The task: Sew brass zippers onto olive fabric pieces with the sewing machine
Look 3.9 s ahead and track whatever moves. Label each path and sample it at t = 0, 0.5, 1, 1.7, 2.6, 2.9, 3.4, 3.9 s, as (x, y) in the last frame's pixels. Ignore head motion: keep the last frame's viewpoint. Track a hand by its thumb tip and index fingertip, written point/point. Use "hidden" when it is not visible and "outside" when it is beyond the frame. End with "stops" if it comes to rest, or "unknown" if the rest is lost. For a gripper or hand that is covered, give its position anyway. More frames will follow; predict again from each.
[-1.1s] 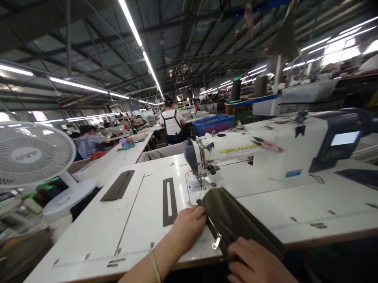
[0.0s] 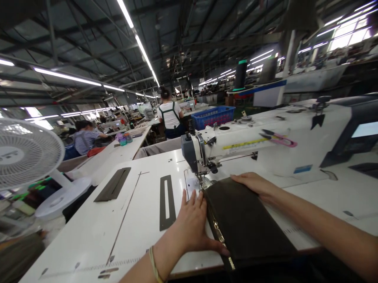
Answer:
olive fabric panel with brass zipper: (245, 220) (240, 219) (244, 225) (238, 221) (240, 224) (241, 218) (236, 208) (241, 203)
slotted olive fabric strip: (167, 201) (167, 201) (167, 201) (174, 209) (196, 229) (216, 227) (212, 225) (203, 217)
left hand: (230, 254)/(209, 196) (231, 254)/(210, 196) (231, 252)/(209, 196) (192, 272)/(177, 217) (178, 203)/(187, 196) (204, 206)/(208, 201) (205, 205)/(211, 199) (200, 205)/(209, 198)
right hand: (231, 173)/(236, 186) (230, 217)/(222, 193) (216, 202)/(210, 188) (220, 212)/(210, 200) (218, 208)/(207, 194) (220, 210)/(207, 195) (216, 207)/(204, 193) (212, 206)/(206, 190)

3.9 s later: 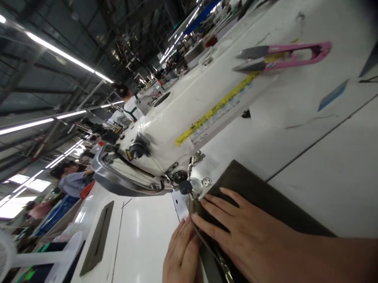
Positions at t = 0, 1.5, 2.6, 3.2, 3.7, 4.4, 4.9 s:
olive fabric panel with brass zipper: (257, 220) (247, 236) (235, 208) (237, 210) (241, 211) (237, 205) (248, 220)
slotted olive fabric strip: (213, 252) (218, 265) (215, 239) (216, 238) (220, 240) (217, 234) (210, 230)
left hand: (196, 249)/(205, 229) (201, 247)/(206, 228) (198, 216)/(203, 206) (198, 217)/(202, 205) (200, 215)/(202, 205) (197, 211)/(199, 207) (198, 228)/(203, 215)
right hand: (212, 255)/(194, 220) (227, 246)/(193, 235) (219, 217)/(190, 206) (218, 218)/(191, 207) (220, 216)/(194, 206) (223, 237)/(193, 225) outside

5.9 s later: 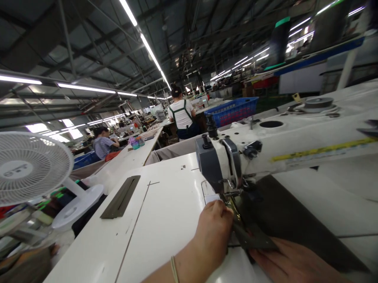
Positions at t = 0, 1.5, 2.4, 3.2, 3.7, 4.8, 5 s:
olive fabric panel with brass zipper: (278, 214) (273, 210) (277, 212) (280, 212) (276, 206) (269, 196) (269, 194)
slotted olive fabric strip: (241, 220) (246, 217) (249, 218) (238, 213) (239, 212) (232, 203) (230, 200)
left hand: (230, 222)/(233, 217) (239, 223)/(243, 225) (240, 230)/(247, 226) (236, 241)/(246, 234) (240, 236)/(245, 230) (231, 221)/(234, 222) (230, 219)/(233, 216)
right hand: (267, 253)/(247, 258) (245, 198)/(248, 206) (244, 193)/(248, 198) (258, 251)/(247, 251) (256, 245)/(253, 255) (253, 219)/(235, 213) (254, 211)/(233, 209)

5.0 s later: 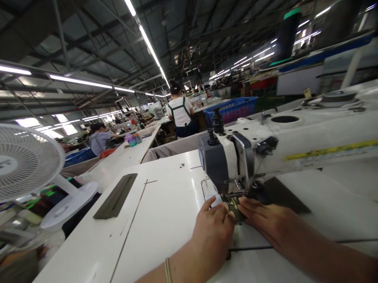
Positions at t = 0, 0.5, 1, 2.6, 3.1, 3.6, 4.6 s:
olive fabric panel with brass zipper: (275, 195) (272, 192) (270, 192) (299, 260) (299, 250) (308, 265) (308, 263)
slotted olive fabric strip: (233, 201) (231, 201) (231, 202) (300, 234) (277, 207) (283, 205) (281, 201)
left hand: (233, 220)/(235, 217) (229, 214)/(231, 215) (226, 210)/(229, 214) outside outside/(369, 263) (228, 219)/(235, 217) (230, 215)/(234, 215)
right hand: (259, 213)/(236, 211) (248, 206)/(236, 209) (249, 205)/(237, 210) unknown

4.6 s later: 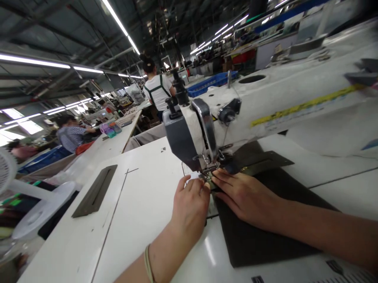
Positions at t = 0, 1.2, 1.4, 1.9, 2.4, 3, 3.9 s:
olive fabric panel with brass zipper: (266, 216) (256, 209) (256, 205) (230, 227) (232, 223) (253, 204) (257, 206)
slotted olive fabric strip: (248, 169) (244, 165) (244, 164) (234, 210) (235, 211) (244, 165) (235, 174)
left hand: (205, 190)/(209, 189) (205, 184)/(206, 187) (204, 184)/(205, 187) (208, 214)/(211, 208) (198, 194)/(205, 189) (206, 190)/(209, 189) (199, 192)/(206, 193)
right hand: (218, 190)/(211, 182) (216, 185)/(211, 185) (217, 182)/(209, 179) unknown

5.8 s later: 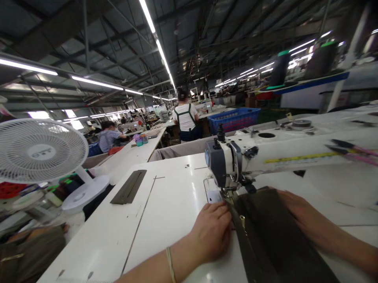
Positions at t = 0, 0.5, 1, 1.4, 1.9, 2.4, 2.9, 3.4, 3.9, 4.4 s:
olive fabric panel with brass zipper: (272, 236) (271, 239) (275, 237) (275, 235) (280, 235) (276, 230) (272, 230) (272, 226) (274, 224) (276, 221)
slotted olive fabric strip: (246, 236) (243, 238) (245, 237) (247, 239) (249, 240) (246, 237) (244, 234) (246, 236) (243, 229) (243, 225)
left hand: (231, 228)/(235, 225) (229, 217)/(228, 218) (225, 213)/(227, 210) (232, 212)/(237, 209) (231, 211)/(234, 210) (225, 210)/(230, 205) (224, 213)/(230, 210) (231, 225)/(234, 222) (236, 230)/(240, 223) (238, 235)/(241, 229)
right hand: (275, 209)/(262, 201) (268, 190)/(270, 195) (254, 199)/(250, 199) (245, 207)/(233, 199) (245, 206)/(232, 200) (243, 223)/(236, 216) (246, 215)/(238, 214) (247, 230)/(233, 214) (259, 259)/(242, 236) (269, 256)/(247, 248)

